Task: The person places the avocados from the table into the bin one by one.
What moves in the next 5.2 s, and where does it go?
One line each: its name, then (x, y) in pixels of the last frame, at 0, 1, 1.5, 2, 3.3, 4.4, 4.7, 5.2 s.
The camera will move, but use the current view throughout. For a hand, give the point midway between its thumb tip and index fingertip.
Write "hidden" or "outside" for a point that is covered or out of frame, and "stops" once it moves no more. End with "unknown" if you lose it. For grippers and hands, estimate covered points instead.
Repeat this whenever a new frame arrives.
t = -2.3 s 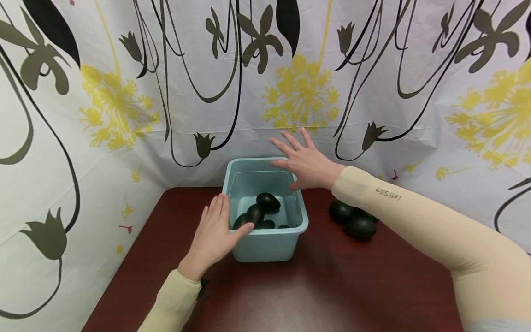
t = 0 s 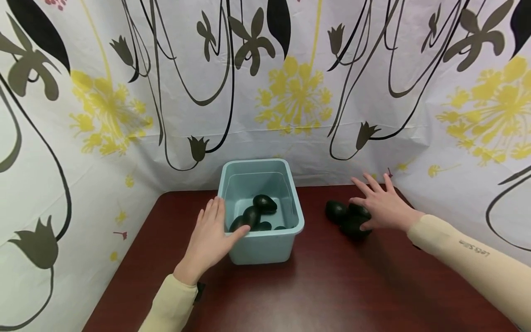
dark green avocado: (355, 227) (355, 227) (355, 227) (354, 228) (356, 213) (337, 201) (331, 197) (315, 189)
right hand: (360, 216) (359, 227) (360, 229) (362, 230) (363, 215) (343, 202) (338, 198) (322, 190)

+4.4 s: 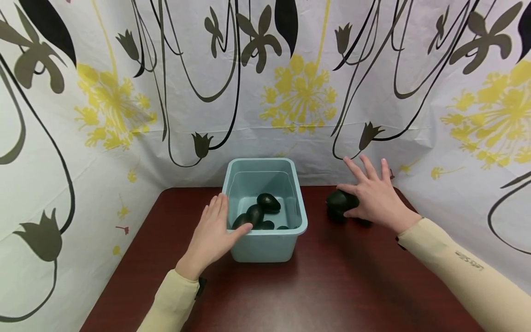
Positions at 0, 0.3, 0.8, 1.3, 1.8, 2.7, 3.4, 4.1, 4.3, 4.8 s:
dark green avocado: (343, 201) (337, 196) (322, 188) (308, 189) (294, 190) (279, 204) (276, 211) (276, 217) (275, 217) (275, 205)
right hand: (347, 202) (341, 197) (327, 189) unknown

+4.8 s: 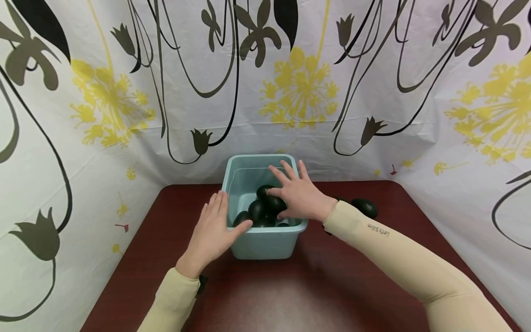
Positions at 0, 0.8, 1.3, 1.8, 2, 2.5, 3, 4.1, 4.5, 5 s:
right hand: (277, 205) (288, 189) unknown

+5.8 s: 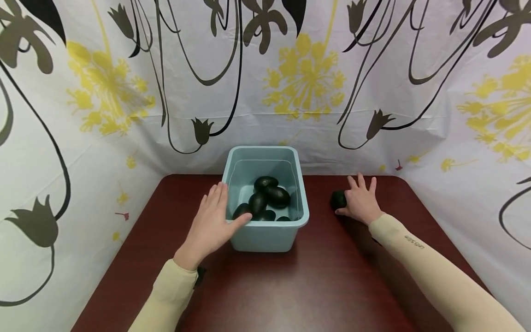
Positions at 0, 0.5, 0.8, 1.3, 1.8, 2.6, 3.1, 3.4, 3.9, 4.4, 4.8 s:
dark green avocado: (339, 201) (338, 200) (339, 200) (339, 201) (340, 201) (340, 188) (336, 185) (335, 182) (332, 178) (329, 176) (327, 173)
right hand: (347, 207) (347, 207) (348, 206) (348, 205) (348, 201) (347, 189) (343, 184) (343, 181) (339, 178) (336, 176) (335, 174)

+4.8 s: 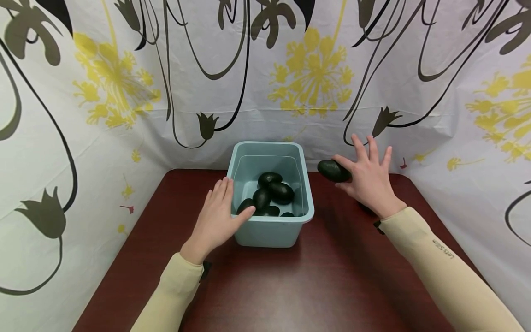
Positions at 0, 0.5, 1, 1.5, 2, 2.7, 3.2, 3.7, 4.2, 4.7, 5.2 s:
dark green avocado: (334, 171) (329, 172) (321, 174) (313, 174) (306, 176) (294, 178) (286, 185) (284, 187) (282, 182) (281, 180) (281, 204)
right hand: (341, 171) (335, 172) (328, 175) (320, 174) (313, 176) (301, 177) (293, 185) (291, 188) (289, 182) stops

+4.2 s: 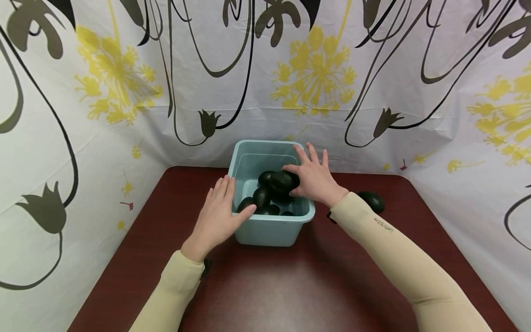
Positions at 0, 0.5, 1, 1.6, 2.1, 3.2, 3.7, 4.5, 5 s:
dark green avocado: (284, 182) (283, 179) (283, 203) stops
right hand: (291, 182) (291, 179) (291, 180) (289, 176) (293, 171) (316, 168) (329, 175) (348, 184) (357, 189)

